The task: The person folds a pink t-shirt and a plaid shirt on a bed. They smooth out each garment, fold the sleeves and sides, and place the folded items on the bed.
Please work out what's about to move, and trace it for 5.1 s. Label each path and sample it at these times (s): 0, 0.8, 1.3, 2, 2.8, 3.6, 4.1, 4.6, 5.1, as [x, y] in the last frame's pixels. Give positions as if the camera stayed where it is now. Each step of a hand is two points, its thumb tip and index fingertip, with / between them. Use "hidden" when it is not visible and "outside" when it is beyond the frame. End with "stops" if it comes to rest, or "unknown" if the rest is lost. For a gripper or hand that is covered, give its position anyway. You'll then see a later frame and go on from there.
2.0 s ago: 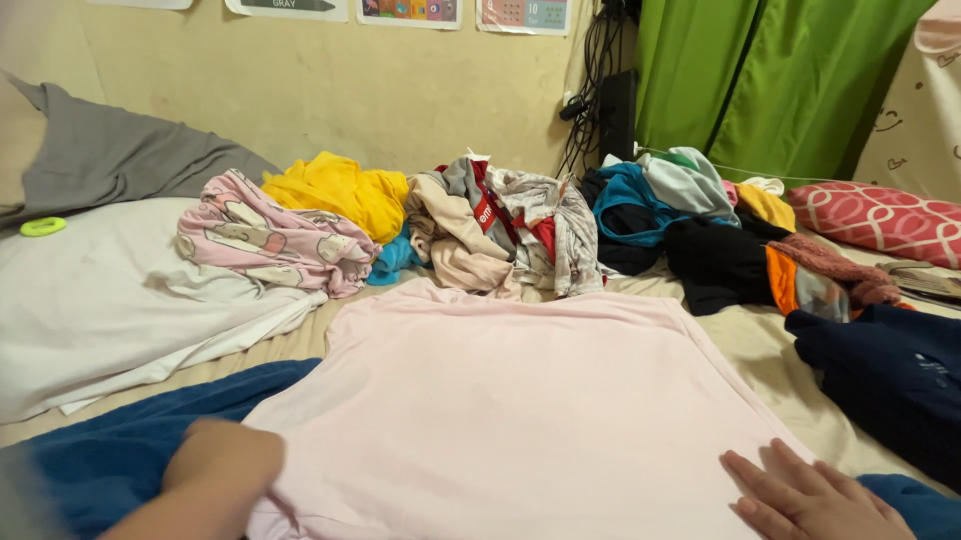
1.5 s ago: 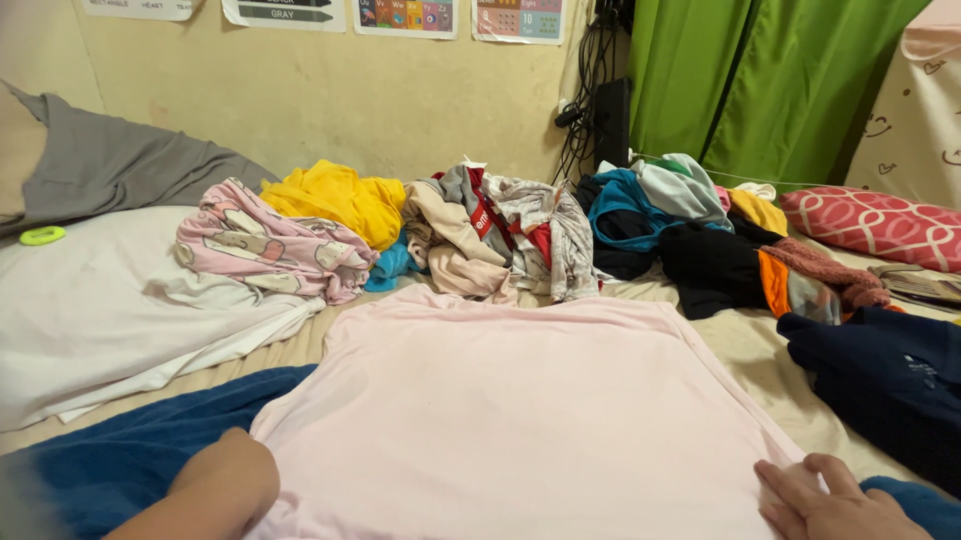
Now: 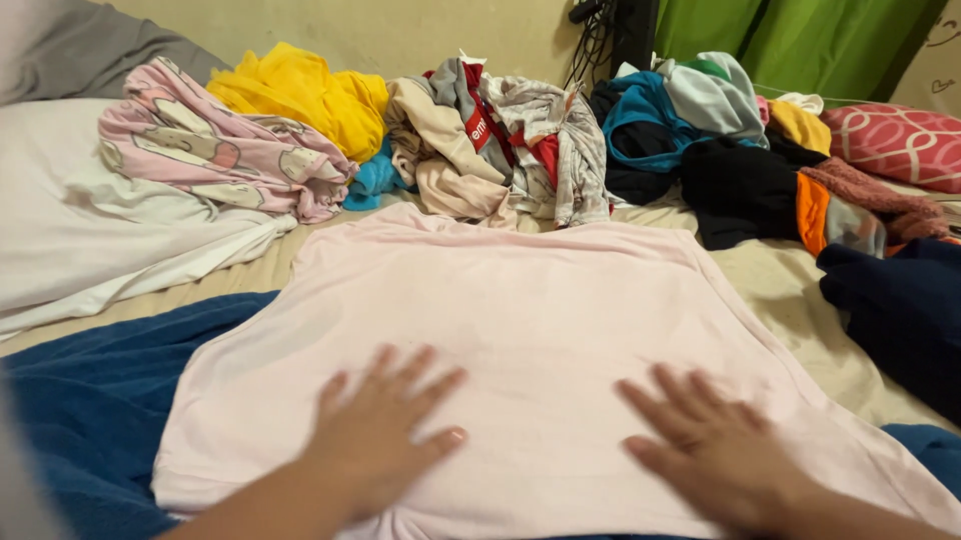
light pink t-shirt: [518, 382] [518, 382] [500, 366] [516, 358] [504, 361] [510, 375] [510, 375] [505, 378] [500, 366]
left hand: [455, 438]/[456, 372] [471, 326]/[463, 291] [373, 236]/[377, 222] [437, 224]/[431, 221] [361, 290]/[337, 254] [496, 431]/[466, 352] [317, 481]/[300, 359] [274, 453]/[287, 406] [212, 464]/[218, 439]
right hand: [618, 438]/[606, 368] [547, 333]/[540, 295] [608, 228]/[604, 221] [613, 228]/[623, 228] [670, 321]/[672, 276] [604, 451]/[594, 386] [737, 520]/[691, 417] [827, 460]/[801, 456] [824, 366]/[824, 378]

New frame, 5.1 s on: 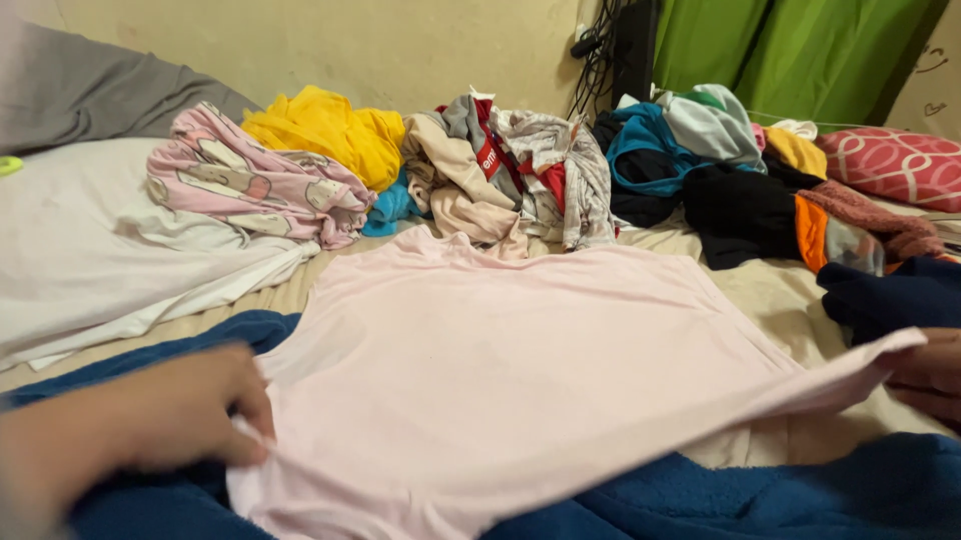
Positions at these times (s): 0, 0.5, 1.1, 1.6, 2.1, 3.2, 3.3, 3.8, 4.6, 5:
light pink t-shirt: [518, 375] [528, 341] [524, 330] [528, 359] [537, 356] [506, 353] [504, 353] [512, 352] [522, 355] [522, 355]
left hand: [253, 462]/[258, 440] [310, 290]/[328, 305] [280, 349]/[298, 323] [306, 390]/[335, 320] [378, 292]/[341, 259] [574, 466]/[581, 401] [576, 465]/[578, 405] [572, 467]/[574, 405] [582, 487]/[582, 421] [395, 406]/[383, 352]
right hand: [841, 375]/[843, 388] [801, 343]/[782, 359] [804, 365]/[788, 352] [805, 402]/[790, 363] [637, 427]/[611, 392] [828, 433]/[832, 434] [811, 430]/[832, 436] [808, 413]/[808, 388] [623, 462]/[607, 404] [762, 443]/[758, 391]

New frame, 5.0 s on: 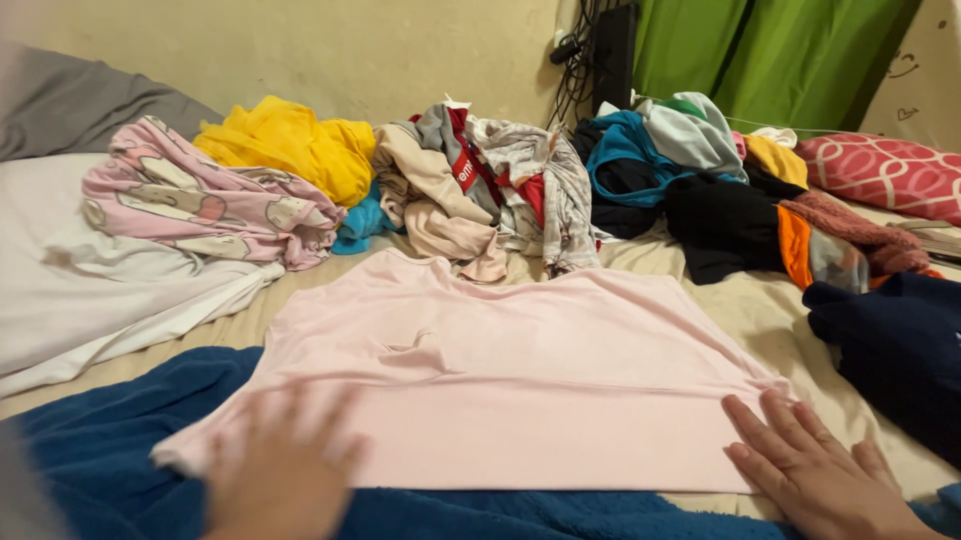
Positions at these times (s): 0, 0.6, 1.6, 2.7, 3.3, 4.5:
light pink t-shirt: [503, 382] [503, 382] [478, 389] [495, 402] [494, 392] [508, 392]
left hand: [360, 447]/[347, 385] [345, 423]/[374, 397] [354, 404]/[372, 388] [381, 372]/[325, 332] [356, 376]/[351, 363] [476, 370]/[467, 340]
right hand: [747, 464]/[740, 408] [565, 388]/[549, 353] [377, 360]/[369, 349] [441, 397]/[420, 364] [438, 393]/[427, 372] [522, 395]/[502, 360]

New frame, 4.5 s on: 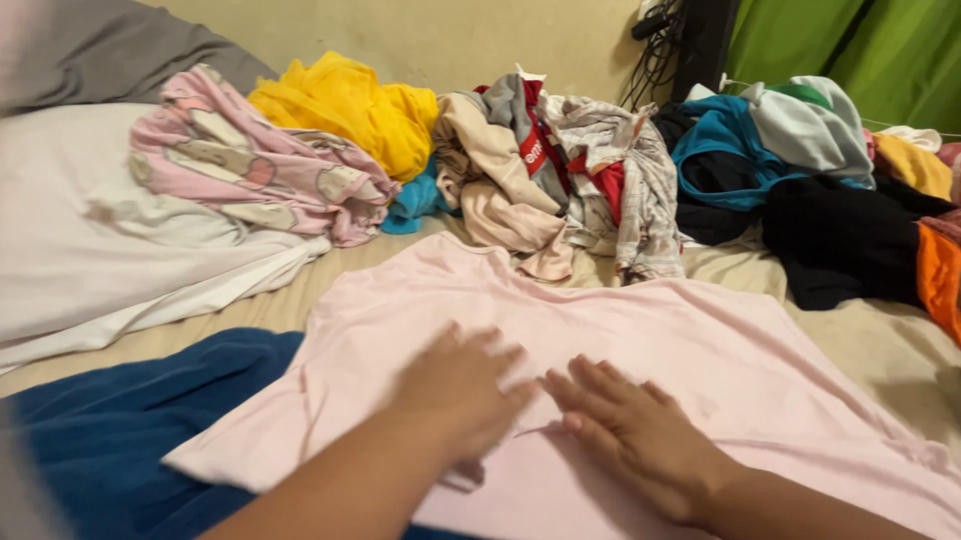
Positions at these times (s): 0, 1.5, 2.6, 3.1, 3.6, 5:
light pink t-shirt: [556, 413] [576, 437] [547, 432] [553, 427] [556, 424] [584, 439]
left hand: [528, 390]/[517, 351] [511, 267]/[512, 274] [597, 316]/[593, 288] [370, 291]/[349, 264] [381, 261]/[357, 240] [283, 395]/[302, 406]
right hand: [578, 424]/[553, 376] [685, 290]/[679, 286] [595, 343]/[592, 296] [723, 314]/[748, 288] [823, 320]/[831, 318] [954, 474]/[930, 470]

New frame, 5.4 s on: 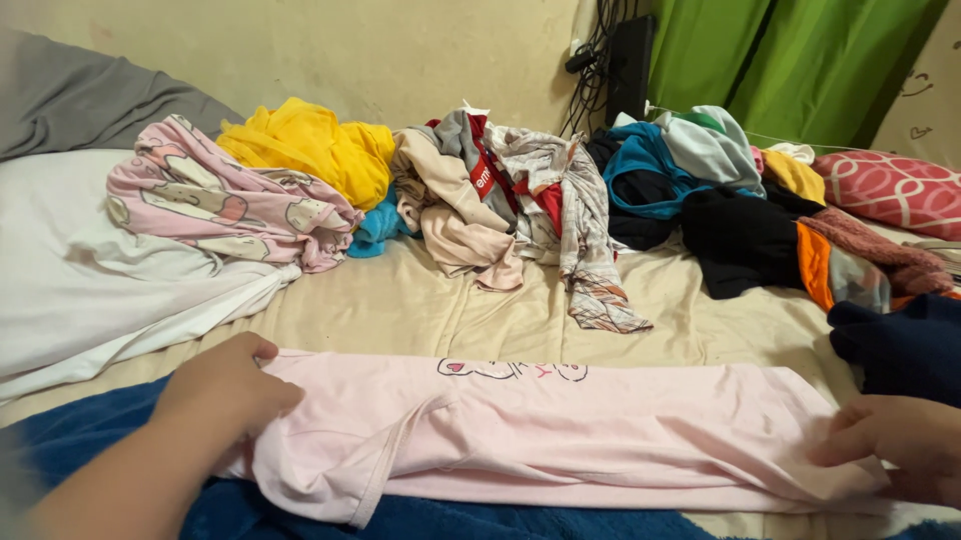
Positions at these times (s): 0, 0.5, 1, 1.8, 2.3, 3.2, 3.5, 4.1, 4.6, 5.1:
light pink t-shirt: [548, 432] [544, 434] [545, 447] [546, 441] [538, 442] [534, 444] [536, 458] [520, 456] [525, 446] [515, 445]
left hand: [289, 399]/[266, 355] [296, 390]/[292, 354] [332, 398]/[325, 394] [317, 403]/[330, 349] [283, 419]/[288, 345] [362, 344]/[384, 368] [325, 309]/[380, 351] [335, 335]/[363, 405] [313, 510]/[342, 432] [307, 372]/[318, 386]
right hand: [817, 451]/[806, 416] [805, 412]/[774, 381] [765, 413]/[735, 386] [787, 438]/[753, 387] [797, 407]/[787, 373] [772, 449]/[763, 427] [509, 503]/[480, 445] [451, 381]/[438, 377] [426, 444]/[429, 412] [461, 384]/[463, 372]

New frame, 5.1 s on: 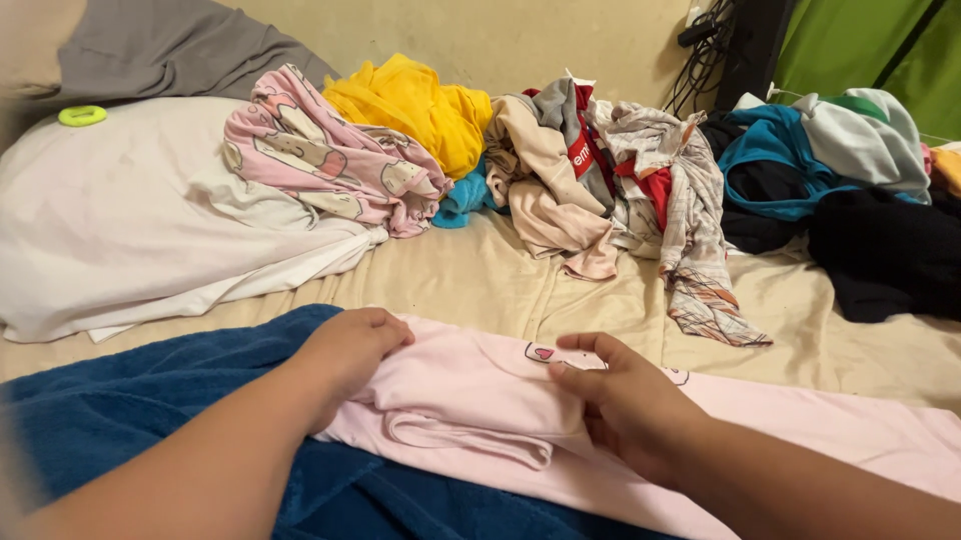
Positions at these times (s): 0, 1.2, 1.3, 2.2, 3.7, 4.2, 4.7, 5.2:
light pink t-shirt: [623, 442] [626, 437] [626, 437] [538, 414] [515, 416] [522, 412] [522, 412] [551, 424]
left hand: [406, 332]/[414, 348] [555, 423]/[545, 359] [561, 425]/[550, 361] [665, 386]/[640, 381] [676, 457]/[637, 388] [685, 416]/[662, 363] [739, 484]/[696, 380] [847, 441]/[836, 468]
right hand: [561, 367]/[561, 354] [831, 465]/[840, 408] [866, 472]/[891, 428] [728, 456]/[715, 349] [738, 475]/[724, 410] [691, 416]/[688, 373] [735, 486]/[740, 416] [823, 432]/[791, 394]

